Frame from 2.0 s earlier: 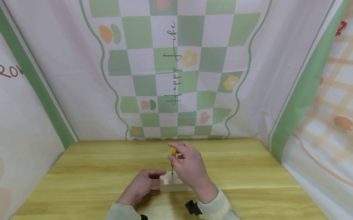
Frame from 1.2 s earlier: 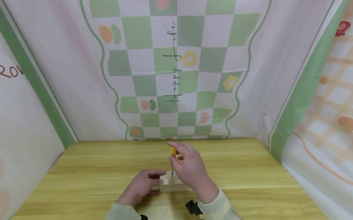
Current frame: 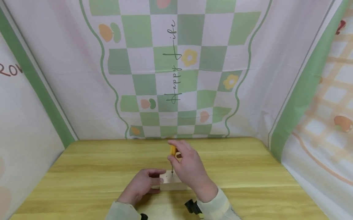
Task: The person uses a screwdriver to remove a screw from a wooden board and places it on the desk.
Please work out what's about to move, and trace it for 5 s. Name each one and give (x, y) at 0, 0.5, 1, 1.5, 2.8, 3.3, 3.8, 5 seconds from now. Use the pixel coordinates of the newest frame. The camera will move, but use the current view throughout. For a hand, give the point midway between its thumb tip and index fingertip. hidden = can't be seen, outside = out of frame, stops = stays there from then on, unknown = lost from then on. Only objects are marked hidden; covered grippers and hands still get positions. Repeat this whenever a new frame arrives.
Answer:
yellow-handled screwdriver: (173, 155) (177, 154) (178, 152) (179, 153) (181, 152) (183, 152) (183, 148) (219, 181)
right hand: (176, 149) (179, 148) (181, 146) (182, 145) (185, 144) (188, 143) (189, 142) (221, 169)

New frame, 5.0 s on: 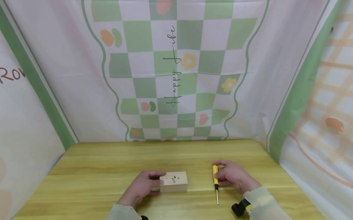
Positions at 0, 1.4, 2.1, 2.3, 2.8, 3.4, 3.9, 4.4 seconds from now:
left hand: (173, 178) (172, 179) (173, 179) (172, 179) (172, 178) (171, 170) (181, 175) (184, 175)

